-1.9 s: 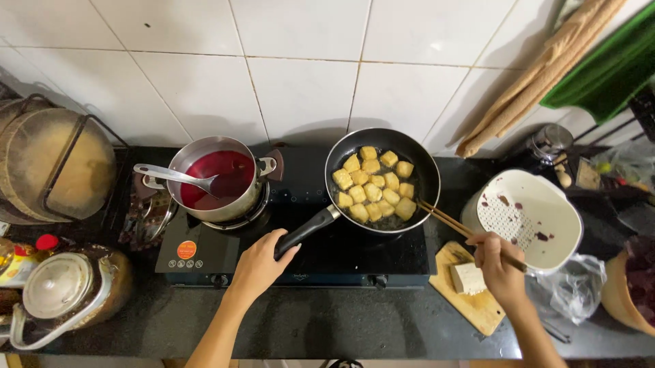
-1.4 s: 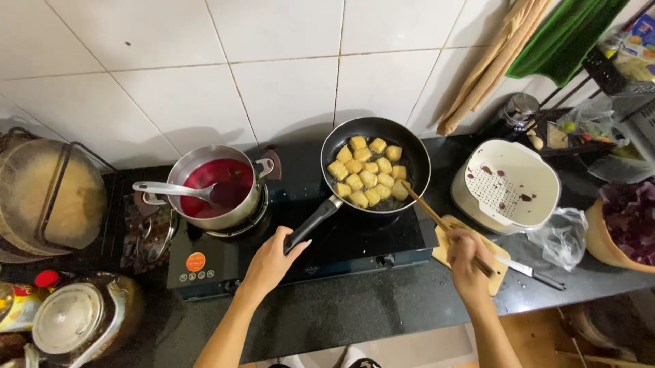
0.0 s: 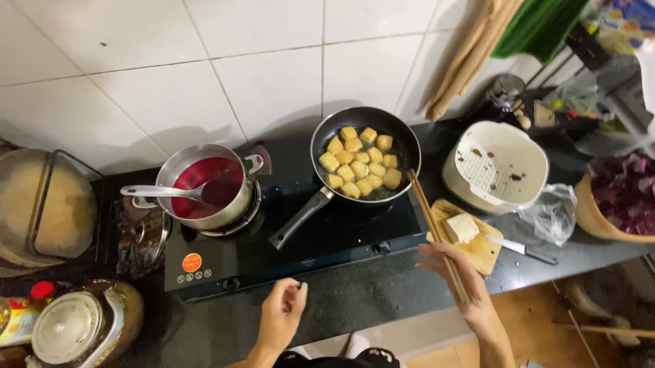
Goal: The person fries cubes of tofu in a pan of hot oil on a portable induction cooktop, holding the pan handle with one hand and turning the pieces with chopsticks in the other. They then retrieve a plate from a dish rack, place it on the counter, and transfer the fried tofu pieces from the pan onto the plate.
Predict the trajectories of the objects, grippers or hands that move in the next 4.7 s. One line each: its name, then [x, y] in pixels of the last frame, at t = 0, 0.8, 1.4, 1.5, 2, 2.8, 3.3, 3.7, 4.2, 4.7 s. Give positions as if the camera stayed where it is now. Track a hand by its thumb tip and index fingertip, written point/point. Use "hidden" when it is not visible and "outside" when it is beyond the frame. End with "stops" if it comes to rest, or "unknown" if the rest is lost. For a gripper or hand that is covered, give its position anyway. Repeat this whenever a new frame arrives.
pair of wooden chopsticks: [437, 235] [440, 214] [442, 215] [452, 217] [476, 230] stops
left hand: [305, 290]/[300, 288] [444, 232]/[441, 229] [437, 233]/[437, 230] [453, 247]/[450, 235] [534, 338]/[529, 318] outside outside unknown
right hand: [458, 287]/[436, 246] [414, 244]/[419, 241] [441, 266]/[443, 261] [458, 281]/[459, 275] outside outside unknown

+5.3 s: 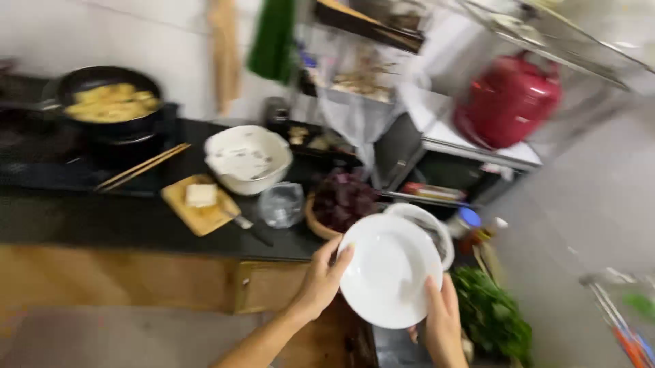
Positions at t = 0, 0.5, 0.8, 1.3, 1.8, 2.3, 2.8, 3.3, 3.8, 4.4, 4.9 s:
black frying pan: [110, 97] [110, 97] [110, 97] [110, 97] [68, 95] [68, 102] [87, 95] [98, 102] [107, 105] [101, 100] [106, 98]
pair of wooden chopsticks: [143, 168] [143, 168] [143, 168] [143, 168] [143, 168] [143, 168] [143, 168] [115, 140] [139, 137] [178, 169] [188, 180]
small white plate: [390, 271] [111, 332] outside outside outside [16, 158] [27, 156] stops
left hand: [352, 246]/[358, 243] [56, 347]/[79, 331] outside outside outside outside/[10, 170] outside [47, 156]/[34, 159] [38, 153]/[29, 156] [32, 150]/[31, 156] [30, 154]/[29, 160]
right hand: [430, 278]/[420, 272] [176, 306]/[174, 315] [49, 256]/[43, 268] outside [7, 139]/outside [15, 164]/[2, 165] [99, 198]/[92, 206] [143, 186]/[129, 192] [152, 194]/[162, 186] [203, 173]/[196, 192] [217, 176]/[215, 196]

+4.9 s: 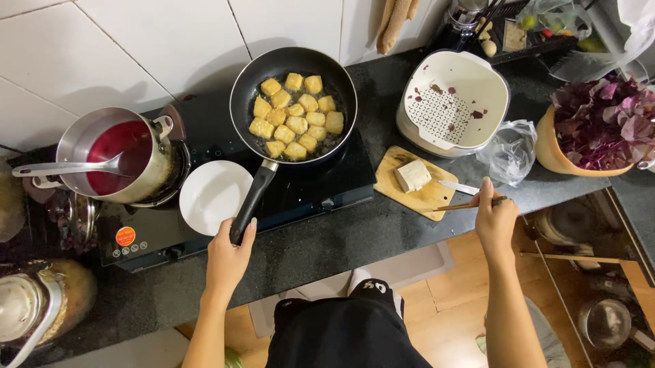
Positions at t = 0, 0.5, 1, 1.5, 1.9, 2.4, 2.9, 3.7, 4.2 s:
black frying pan: [294, 105] [287, 116] [271, 124] [273, 125] [271, 126] [264, 126] stops
pair of wooden chopsticks: [466, 205] [483, 214] [323, 126] [306, 121] [294, 130] [301, 131] [296, 136] [336, 114] [330, 150]
left hand: [254, 225]/[245, 226] [252, 230]/[243, 228] [250, 230]/[250, 232] [249, 230]/[251, 231] [256, 234]/[256, 233] [254, 235]/[254, 237] [252, 235]/[252, 237] [253, 233]/[254, 234] [249, 234]/[246, 234]
right hand: [485, 182]/[476, 204] [509, 197]/[489, 215] [322, 116]/[316, 141] [289, 106]/[291, 131] [270, 139]/[277, 138] [286, 146]/[289, 146] [267, 147]/[267, 144] [340, 94]/[326, 122] [328, 139]/[321, 166]

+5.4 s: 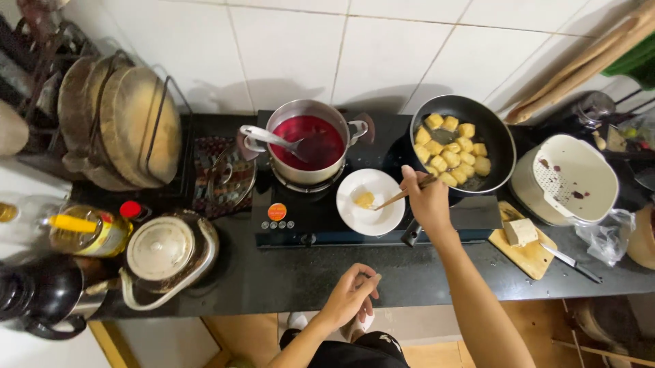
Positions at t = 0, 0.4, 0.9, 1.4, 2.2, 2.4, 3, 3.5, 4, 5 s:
black frying pan: [463, 144] [463, 144] [477, 138] [461, 137] [470, 141] [470, 141] [470, 141] [452, 147] [455, 146] [455, 141]
pair of wooden chopsticks: [404, 193] [483, 187] [484, 152] [506, 150] [549, 215] [523, 215] [536, 210] [530, 161] [528, 161] [533, 153]
fried tofu cube: hidden hidden hidden hidden [479, 148] [479, 148] [479, 148] [479, 148] [482, 145] [490, 139]
left hand: [378, 278]/[375, 278] [396, 248]/[388, 245] [432, 226]/[414, 217] [418, 226]/[398, 221] [441, 244]/[418, 222] [548, 246]/[542, 210] [550, 245]/[524, 216] [406, 249]/[387, 240] [412, 243]/[398, 243] [406, 247]/[391, 236]
right hand: [406, 168]/[406, 187] [508, 174]/[483, 192] [488, 147]/[481, 161] [507, 141]/[495, 145] [580, 222]/[544, 229] [532, 225]/[520, 212] [540, 234]/[530, 213] [545, 155]/[529, 169] [554, 152]/[531, 169] [560, 142]/[538, 160]

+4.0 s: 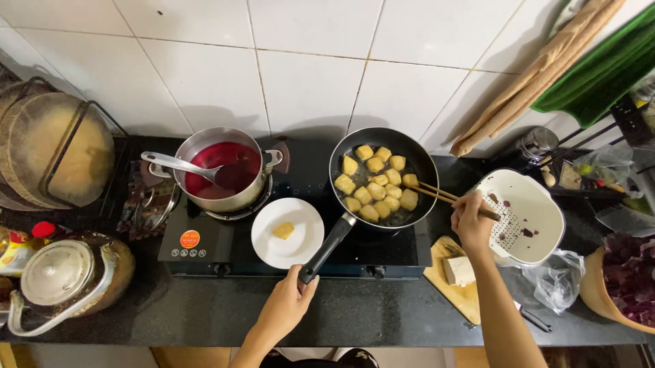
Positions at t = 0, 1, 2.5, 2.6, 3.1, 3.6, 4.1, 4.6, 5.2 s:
pair of wooden chopsticks: [452, 199] [457, 191] [434, 225] [427, 220] [428, 197] [410, 171] [441, 184] [468, 212] [397, 189]
left hand: [318, 280]/[310, 278] [313, 284]/[304, 270] [328, 262]/[319, 259] stops
right hand: [476, 192]/[457, 207] [482, 181]/[463, 199] [463, 217]/[438, 235] [449, 208]/[429, 225] [439, 165]/[432, 194] [423, 164]/[415, 179] [480, 171]/[454, 188] [540, 229]/[517, 238] [397, 186]/[397, 192]

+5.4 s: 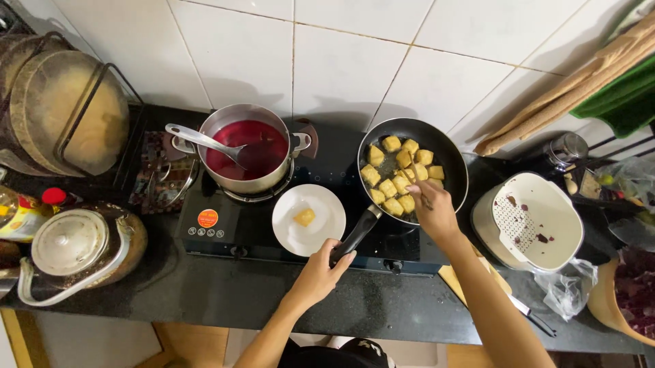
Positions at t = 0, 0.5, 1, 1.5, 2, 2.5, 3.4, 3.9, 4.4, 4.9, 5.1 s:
black frying pan: [412, 172] [411, 171] [415, 169] [413, 169] [412, 172] [392, 168] [392, 168] [434, 170] [452, 168] [452, 174] [450, 176]
pair of wooden chopsticks: [421, 185] [435, 207] [435, 172] [470, 216] [456, 237] [349, 225] [467, 251] [506, 150] [483, 138] [508, 159] [521, 188]
fried tofu cube: hidden hidden hidden [423, 184] [400, 191] [322, 219] stops
fried tofu cube: hidden hidden hidden hidden hidden hidden [433, 164] [433, 164] [455, 152] [466, 161] [479, 181]
left hand: [353, 255]/[344, 253] [354, 255]/[345, 256] [352, 256]/[340, 251] [352, 257]/[340, 250] [334, 269]/[326, 260] [307, 293]/[307, 284] [314, 285]/[307, 279] [345, 263]/[327, 254] [350, 254]/[335, 247] [352, 259]/[333, 244] [351, 256]/[333, 238]
right hand: [411, 189]/[410, 185] [449, 207]/[435, 221] [452, 160]/[439, 182] [501, 212]/[475, 229] [503, 242]/[468, 256] [363, 206]/[354, 237] [510, 253]/[480, 263] [537, 138]/[523, 159] [496, 120]/[483, 144] [542, 141]/[518, 166] [555, 177]/[526, 199]

